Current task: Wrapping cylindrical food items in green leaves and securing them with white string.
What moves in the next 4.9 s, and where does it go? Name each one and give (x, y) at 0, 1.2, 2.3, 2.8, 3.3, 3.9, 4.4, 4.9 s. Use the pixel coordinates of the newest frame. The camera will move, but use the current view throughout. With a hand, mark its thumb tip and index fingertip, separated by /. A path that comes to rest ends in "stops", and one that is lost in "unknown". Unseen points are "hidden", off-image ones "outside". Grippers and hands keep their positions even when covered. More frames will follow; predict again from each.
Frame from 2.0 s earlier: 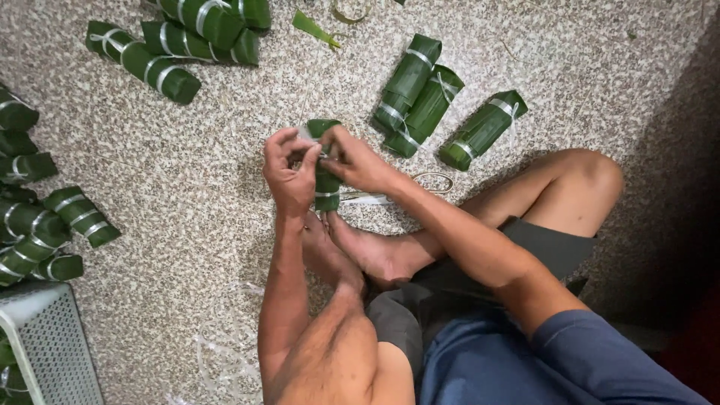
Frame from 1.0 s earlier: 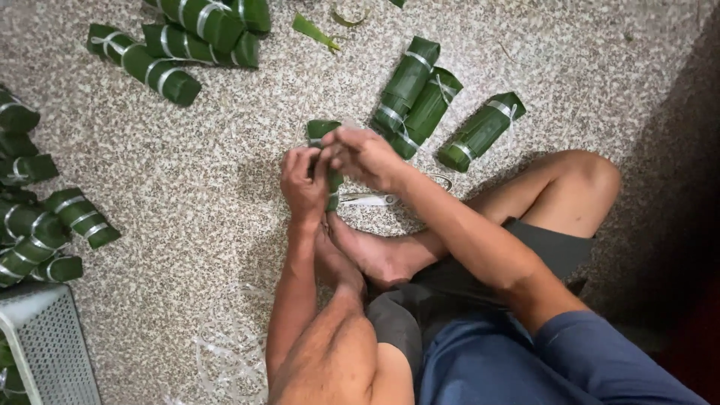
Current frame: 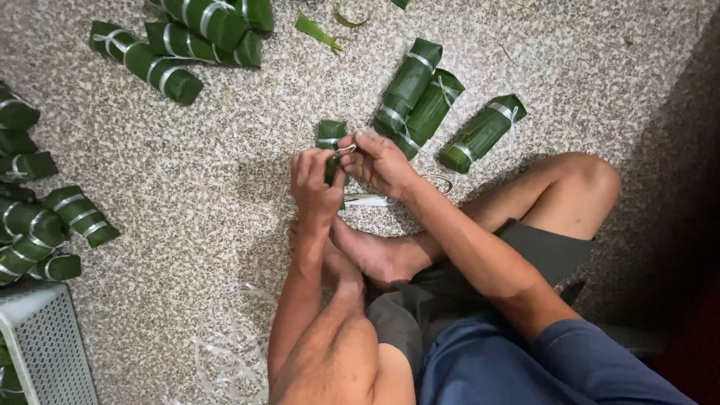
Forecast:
green leaf-wrapped roll tied with string: (331, 165) (337, 164) (311, 173) (313, 172) stops
left hand: (340, 161)/(335, 156) (324, 150)/(323, 155) (308, 159)/(304, 160) (304, 159)/(308, 165) (308, 156)/(306, 155) (307, 158)/(296, 154) (307, 162)/(310, 158) (304, 158)/(307, 156)
right hand: (360, 134)/(344, 141) (344, 159)/(359, 168) (334, 140)/(334, 162) (299, 162)/(300, 158) (313, 159)/(312, 158) (311, 158)/(310, 154) (317, 162)/(318, 159) (316, 158)/(311, 154)

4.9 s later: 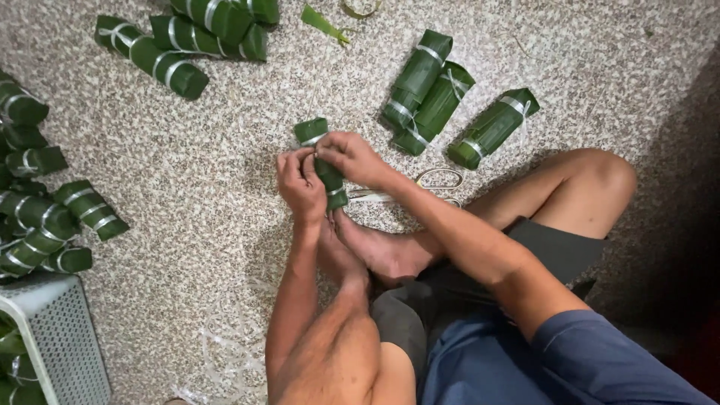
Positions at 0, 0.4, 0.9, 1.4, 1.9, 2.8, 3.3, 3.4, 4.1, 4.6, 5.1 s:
long white plastic string: hidden hidden hidden hidden (245, 293) (232, 291) (306, 258) (318, 256) (359, 246) (349, 231) (500, 139)
left hand: (310, 154)/(313, 152) (322, 158)/(317, 153) (310, 168)/(311, 172) (307, 200)/(294, 195) (216, 307)/(207, 310) (213, 300)/(221, 291) (123, 353)/(131, 350) (123, 355)/(136, 356) (316, 213)/(316, 217) (332, 225)/(338, 223) (315, 197)/(305, 191)
right hand: (323, 154)/(318, 150) (323, 151)/(320, 151) (326, 156)/(328, 154) (337, 158)/(336, 130) (366, 171)/(365, 161) (278, 314)/(247, 276) (469, 201)/(455, 192) (497, 194)/(479, 186) (640, 133)/(657, 92) (377, 239)/(367, 211) (674, 102)/(658, 110)

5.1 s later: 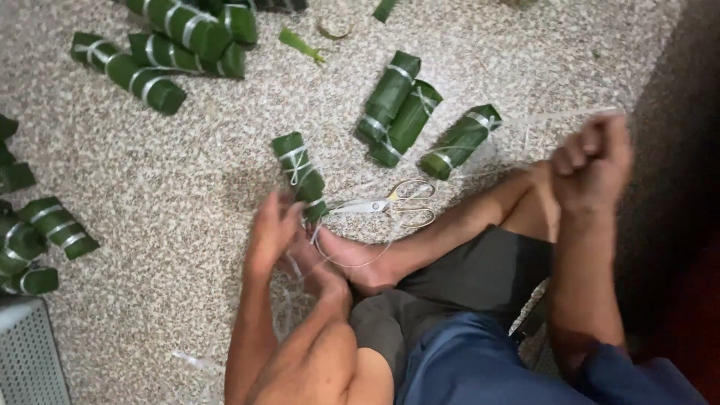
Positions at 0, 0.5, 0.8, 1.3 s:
long white plastic string: (472, 152) (507, 153) (497, 159) (435, 170)
left hand: (299, 210)/(289, 204) (316, 228)/(299, 231) (233, 284)/(227, 263) (406, 200)/(418, 180)
right hand: (622, 117)/(608, 124) (661, 116)/(643, 116) (601, 138)/(583, 141) (488, 150)/(467, 158)

